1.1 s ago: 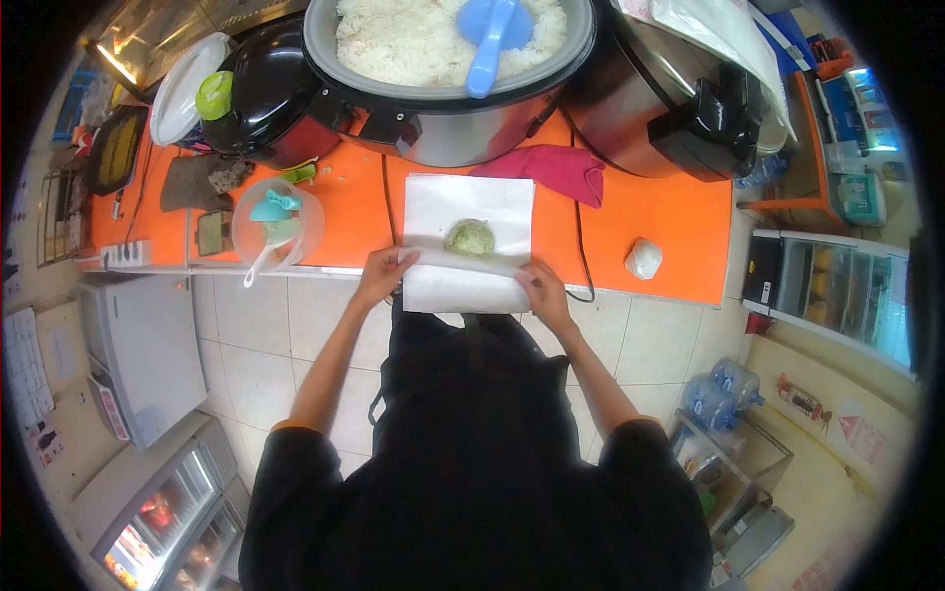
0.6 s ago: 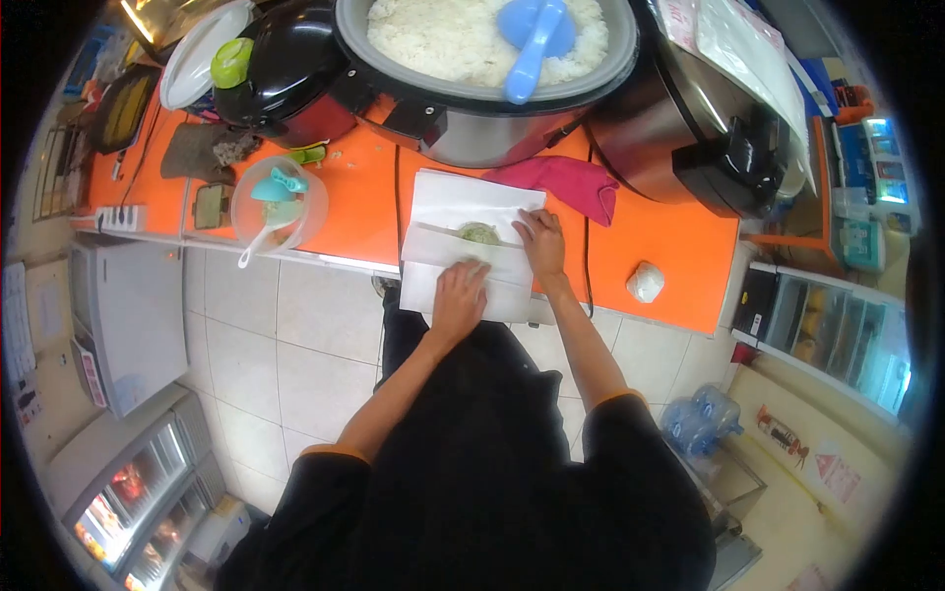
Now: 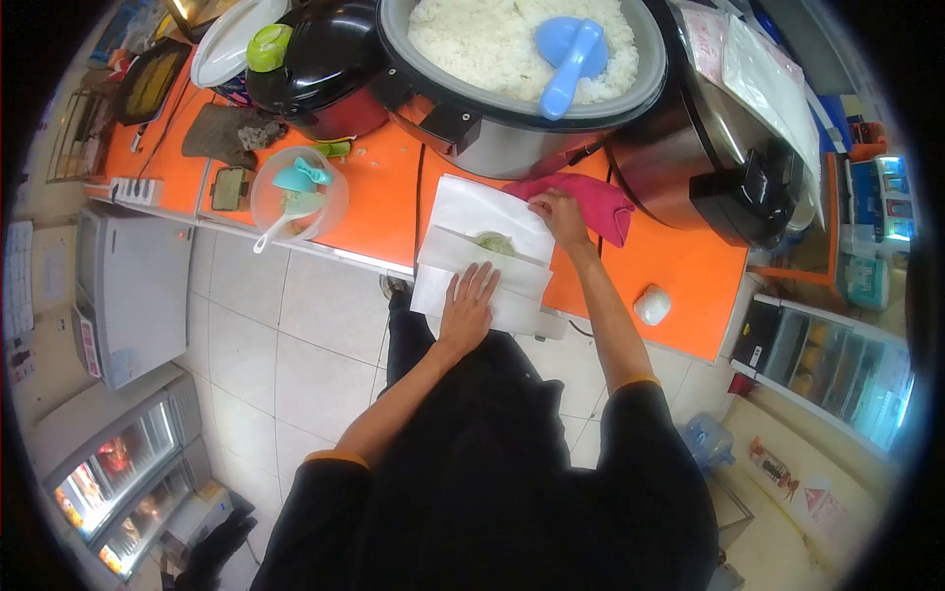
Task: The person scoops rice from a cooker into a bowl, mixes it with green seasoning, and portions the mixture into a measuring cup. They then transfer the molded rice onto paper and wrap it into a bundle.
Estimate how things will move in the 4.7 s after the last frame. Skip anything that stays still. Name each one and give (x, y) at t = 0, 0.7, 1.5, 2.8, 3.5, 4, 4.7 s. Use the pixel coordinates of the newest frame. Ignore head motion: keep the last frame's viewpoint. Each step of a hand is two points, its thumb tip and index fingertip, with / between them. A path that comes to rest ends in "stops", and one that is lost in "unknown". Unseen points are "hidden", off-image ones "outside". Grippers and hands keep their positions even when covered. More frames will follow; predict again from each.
white wrapping paper sheet: (489, 248) (484, 249) (481, 251) (491, 281) (497, 247) (488, 247) (607, 355)
left hand: (487, 305)/(497, 267) (487, 302)/(494, 267) (489, 298)/(497, 269) (491, 282)/(500, 272) (486, 228)/(500, 215) (481, 224)/(484, 215) (588, 360)/(617, 340)
right hand: (532, 204)/(533, 199) (527, 207)/(530, 200) (527, 229)/(525, 222) (504, 270)/(498, 260) (518, 261)/(526, 240) (517, 249)/(519, 251) (619, 360)/(626, 340)

